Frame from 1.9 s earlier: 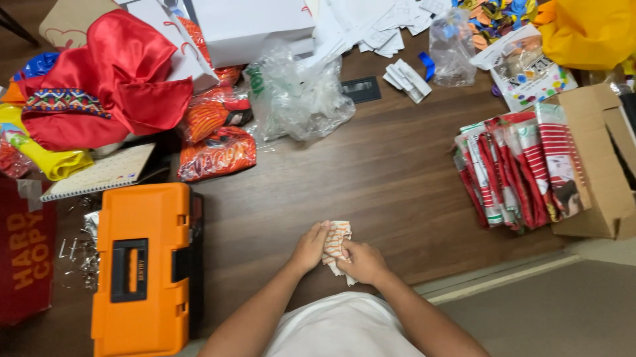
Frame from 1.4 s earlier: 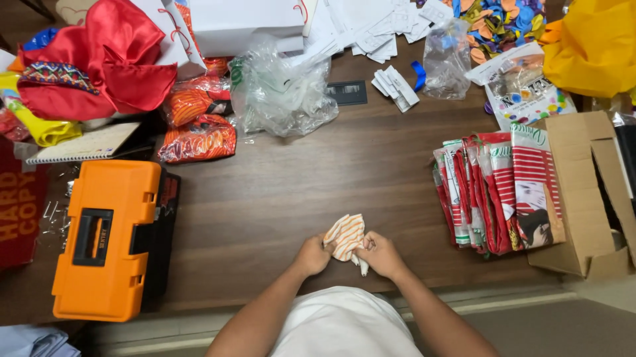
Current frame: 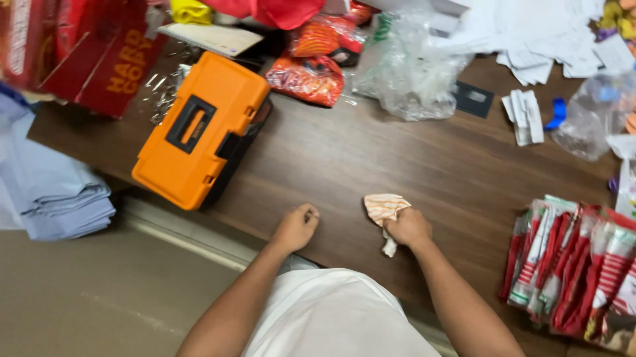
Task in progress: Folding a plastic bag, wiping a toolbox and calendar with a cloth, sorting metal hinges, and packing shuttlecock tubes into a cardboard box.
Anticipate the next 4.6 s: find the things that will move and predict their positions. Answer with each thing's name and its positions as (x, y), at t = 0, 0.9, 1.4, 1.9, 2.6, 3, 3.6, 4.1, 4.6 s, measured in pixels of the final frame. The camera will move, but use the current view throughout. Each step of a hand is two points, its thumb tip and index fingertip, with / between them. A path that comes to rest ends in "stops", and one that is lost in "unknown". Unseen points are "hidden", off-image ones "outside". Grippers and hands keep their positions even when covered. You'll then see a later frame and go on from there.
white cloth with orange stripes: (385, 211) (335, 210) (373, 206) (381, 166) (404, 187) (309, 159) (383, 211) (384, 217) (353, 253)
orange and black toolbox: (202, 130) (228, 161) (314, 202) (332, 200) (335, 203) (339, 204) (326, 213) (330, 206) (328, 196)
left hand: (317, 215)/(315, 215) (237, 179)/(207, 113) (304, 246)/(342, 177) (353, 237)/(346, 167) (333, 239)/(346, 176) (326, 229)/(327, 189) (299, 223)/(323, 186) (338, 212)/(323, 166) (333, 172)/(317, 134)
right hand: (385, 222)/(396, 223) (331, 216)/(329, 216) (380, 231)/(391, 207) (384, 179)/(387, 160) (404, 208)/(407, 187) (315, 160)/(319, 158) (384, 214)/(388, 219) (389, 220)/(390, 217) (362, 251)/(359, 243)

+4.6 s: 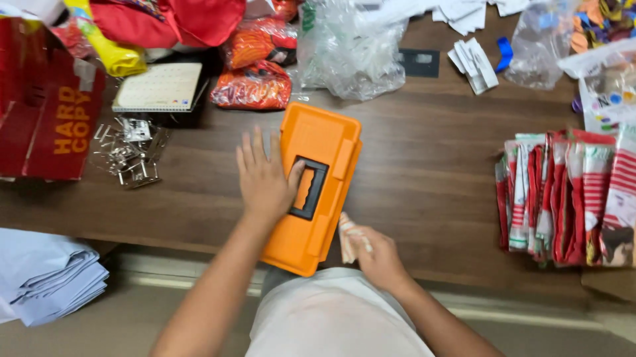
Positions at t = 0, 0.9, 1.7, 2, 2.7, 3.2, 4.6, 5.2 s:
white cloth with orange stripes: (349, 237) (320, 160) (361, 145) (365, 155) (376, 182) (383, 202) (399, 211) (397, 222)
orange and black toolbox: (310, 188) (297, 183) (294, 195) (293, 197) (325, 228) (330, 228) (332, 209) (333, 208)
left hand: (306, 164)/(279, 131) (297, 174)/(277, 141) (301, 195)/(309, 159) (310, 195)/(312, 156) (342, 236)/(327, 183) (343, 232)/(332, 188) (335, 170)/(323, 174) (326, 167)/(331, 182)
right hand: (357, 233)/(352, 226) (336, 152)/(334, 135) (365, 148)/(367, 138) (358, 151)/(359, 141) (350, 182)/(360, 195) (374, 214)/(375, 207) (381, 228)/(379, 215) (382, 219)/(404, 207)

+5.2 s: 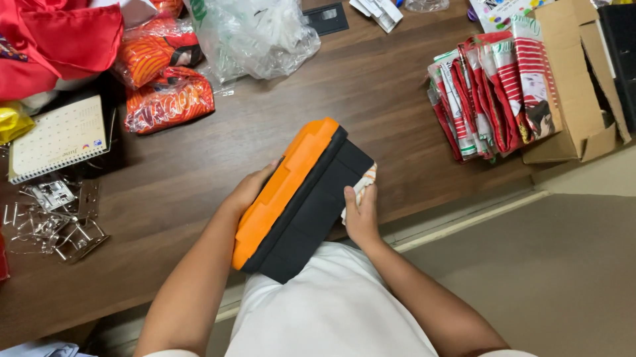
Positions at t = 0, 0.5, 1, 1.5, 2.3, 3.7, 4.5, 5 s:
white cloth with orange stripes: (362, 187) (377, 184) (439, 171) (474, 154) (239, 221) (274, 173) (242, 172) (187, 180)
orange and black toolbox: (300, 199) (334, 184) (407, 142) (436, 135) (412, 137) stops
spiral-bound desk calendar: (58, 139) (58, 139) (58, 139) (58, 139) (58, 139) (230, 205) (240, 221) (202, 212)
left hand: (277, 164)/(288, 176) (328, 164)/(288, 169) (415, 137)/(360, 123) (429, 136)/(377, 116) (211, 223)/(211, 226) (183, 207)/(194, 198) (197, 213)/(217, 211) (155, 202)/(177, 197)
right hand: (348, 190)/(363, 172) (378, 173)/(376, 171) (423, 185)/(436, 172) (463, 163)/(472, 152) (234, 214)/(232, 212) (267, 179)/(261, 183) (239, 192)/(236, 166) (181, 223)/(171, 193)

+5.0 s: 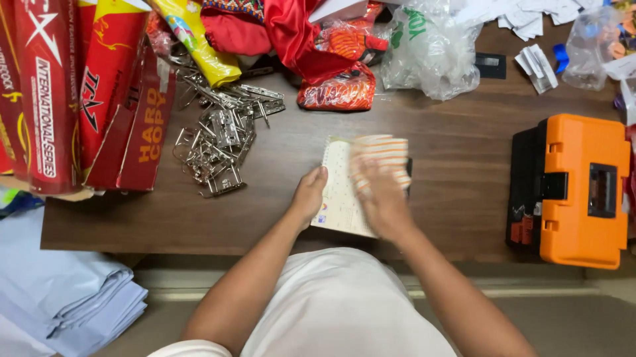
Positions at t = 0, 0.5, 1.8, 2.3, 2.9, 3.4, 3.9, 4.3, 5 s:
white cloth with orange stripes: (382, 159) (357, 179) (425, 152) (391, 145) (401, 138) (414, 209) (388, 243) (431, 219) (439, 183)
spiral-bound desk calendar: (353, 190) (351, 194) (400, 176) (356, 176) (340, 170) (319, 163) (356, 169) (408, 163) (443, 118)
left hand: (324, 168)/(336, 170) (320, 171)/(328, 180) (376, 183)/(374, 166) (338, 178)/(343, 165) (302, 173)/(308, 163) (291, 160)/(293, 155) (360, 187)/(347, 177) (407, 145)/(370, 150) (409, 113)/(391, 97)
right hand: (359, 193)/(360, 165) (338, 213)/(338, 186) (428, 179)/(419, 159) (372, 175)/(374, 147) (400, 169)/(396, 162) (431, 201)/(422, 203) (389, 211)/(386, 203) (420, 204)/(431, 176) (451, 149)/(451, 147)

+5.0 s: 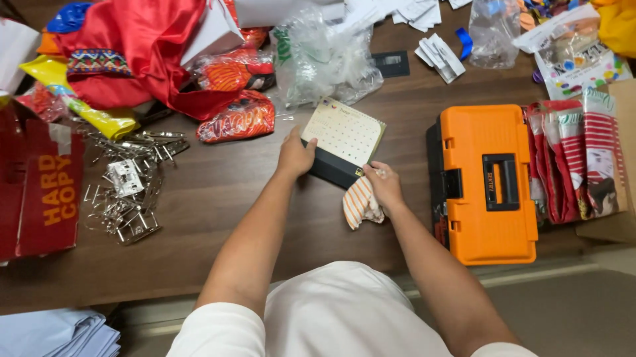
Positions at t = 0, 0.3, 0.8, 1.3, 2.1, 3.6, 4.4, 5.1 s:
white cloth with orange stripes: (362, 202) (367, 206) (379, 221) (383, 231) (388, 258) (255, 274) (287, 275) (311, 269)
spiral-bound desk calendar: (341, 141) (347, 139) (358, 175) (366, 185) (382, 150) stops
left hand: (314, 139)/(297, 125) (311, 157)/(307, 153) (332, 199)/(324, 201) (341, 205)/(330, 202) (356, 177)/(336, 157) (244, 272)/(248, 260) (251, 275)/(249, 276) (285, 257)/(285, 254)
right hand: (365, 168)/(371, 164) (368, 174)/(370, 167) (390, 187)/(393, 185) (392, 197)/(399, 189) (394, 231)/(398, 220) (255, 276)/(257, 265) (288, 278)/(290, 274) (321, 273)/(321, 268)

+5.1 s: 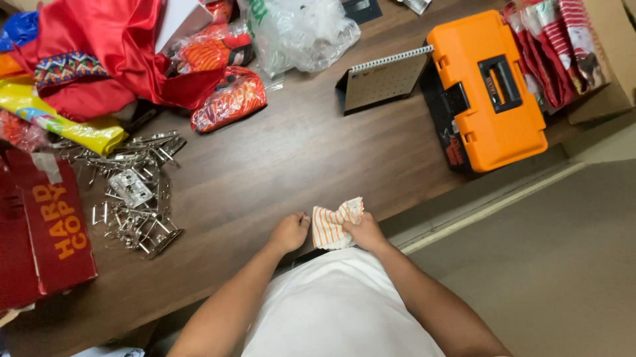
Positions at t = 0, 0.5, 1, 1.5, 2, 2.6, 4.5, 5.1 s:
white cloth with orange stripes: (335, 224) (381, 184) (393, 143) (378, 141) (375, 144) (383, 149) hidden (130, 234)
spiral-bound desk calendar: (384, 80) (384, 80) (368, 86) (373, 91) (372, 92) (398, 78) (206, 163) (206, 163)
metal lever-arch hinge: (159, 238) (159, 238) (159, 238) (159, 238) (159, 238) (159, 238) (141, 238) hidden
left hand: (307, 217)/(306, 216) (342, 114)/(323, 102) (343, 103)/(344, 105) (343, 114)/(343, 114) (351, 132)/(343, 118) (355, 127)/(352, 119) (140, 253)/(133, 244) (164, 243)/(164, 232)
right hand: (345, 224)/(343, 220) (391, 181)/(384, 177) (399, 144)/(390, 118) (384, 137)/(369, 105) (383, 142)/(370, 110) (394, 148)/(386, 117) (166, 311)/(165, 308) (163, 253)/(139, 240)

